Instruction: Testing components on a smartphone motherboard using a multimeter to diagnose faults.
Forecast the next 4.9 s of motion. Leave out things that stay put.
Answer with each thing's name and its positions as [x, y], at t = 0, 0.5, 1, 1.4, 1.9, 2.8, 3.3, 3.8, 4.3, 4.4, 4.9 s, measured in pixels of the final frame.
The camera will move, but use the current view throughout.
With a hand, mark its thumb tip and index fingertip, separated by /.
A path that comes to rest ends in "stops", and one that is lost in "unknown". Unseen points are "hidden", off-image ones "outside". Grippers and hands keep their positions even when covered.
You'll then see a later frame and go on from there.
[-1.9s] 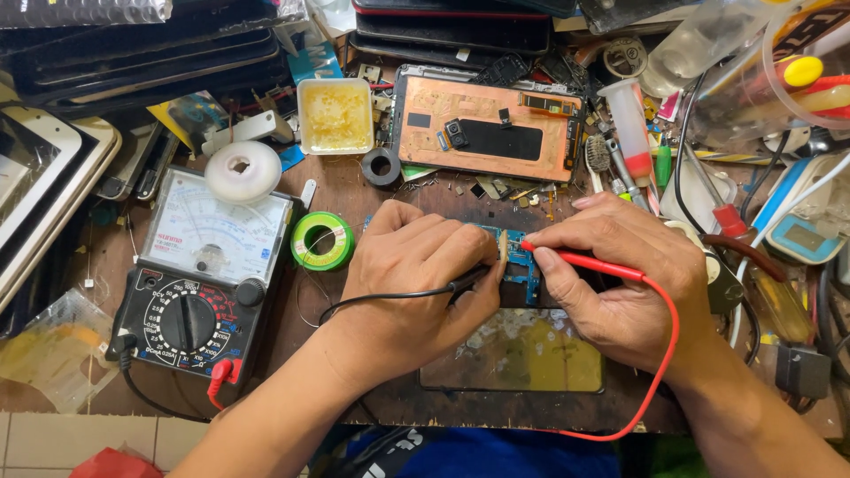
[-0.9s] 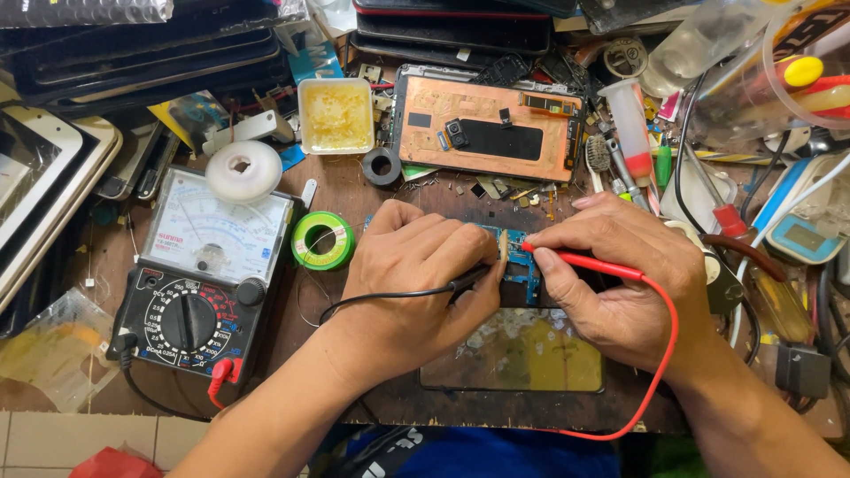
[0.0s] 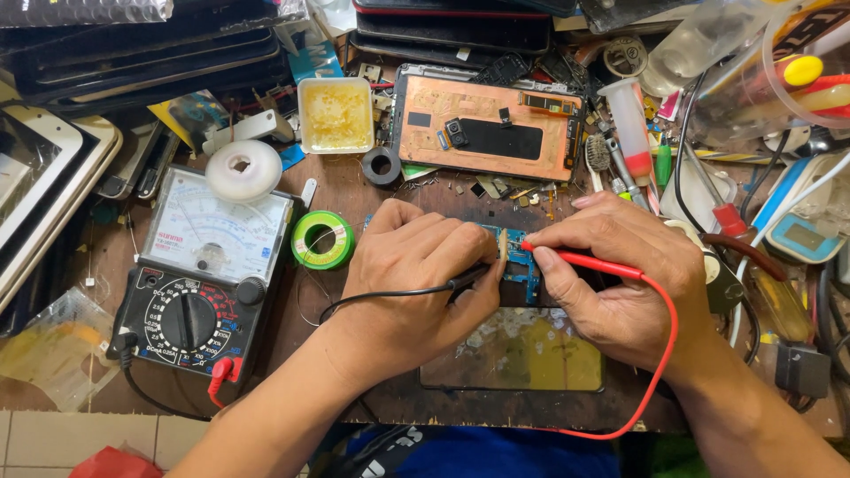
red multimeter probe: [584, 262] [584, 261] [585, 261] [587, 261] [586, 261] [619, 271] [613, 265] stops
right hand: [539, 246]/[532, 244] [539, 246]/[533, 243] [539, 246]/[533, 244] [540, 244]/[534, 242] [540, 246]/[534, 244] [578, 244]/[562, 252] [569, 238]/[557, 249] stops

